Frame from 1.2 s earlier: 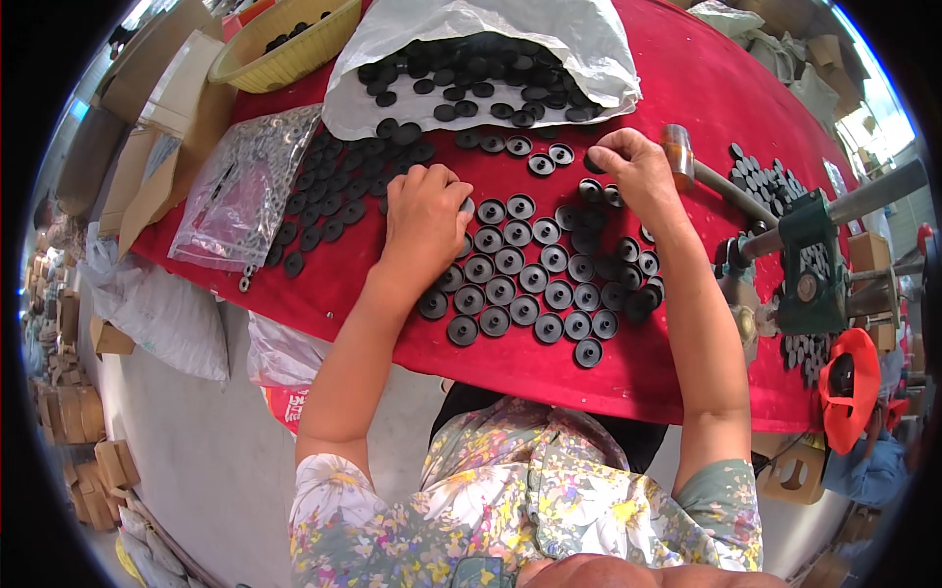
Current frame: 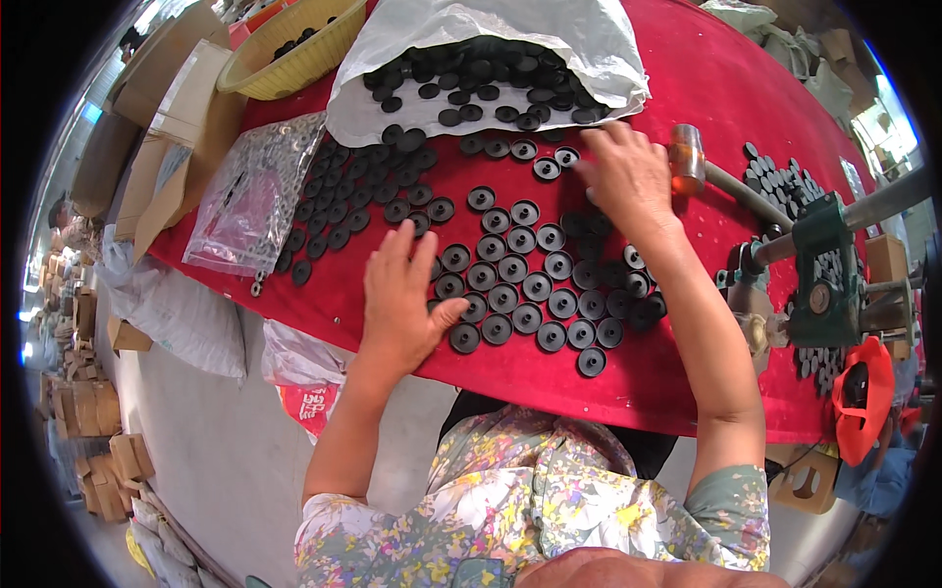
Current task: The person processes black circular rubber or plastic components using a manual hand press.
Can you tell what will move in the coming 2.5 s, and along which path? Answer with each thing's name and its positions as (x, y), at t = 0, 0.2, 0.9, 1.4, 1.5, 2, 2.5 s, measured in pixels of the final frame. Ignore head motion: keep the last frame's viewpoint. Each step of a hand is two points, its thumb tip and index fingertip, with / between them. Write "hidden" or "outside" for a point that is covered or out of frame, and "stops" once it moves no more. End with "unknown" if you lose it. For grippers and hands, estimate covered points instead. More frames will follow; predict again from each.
bunch of black plastic discs: (533, 279) (536, 285) (529, 290) (543, 289) (549, 290) (566, 284) (572, 280)
smooth black disc: (542, 152) (531, 150) (531, 177) stops
left hand: (466, 299)/(433, 237) (497, 315)/(471, 248) (453, 275)/(424, 229) (473, 310)/(440, 239) (493, 306)/(464, 234) (530, 350)/(495, 269) (557, 366)/(531, 285)
right hand: (582, 166)/(591, 138) (537, 196)/(538, 161) (576, 235)/(576, 192) (625, 296)/(639, 241) (613, 318)/(631, 260) (573, 386)/(575, 327) (592, 395)/(599, 337)

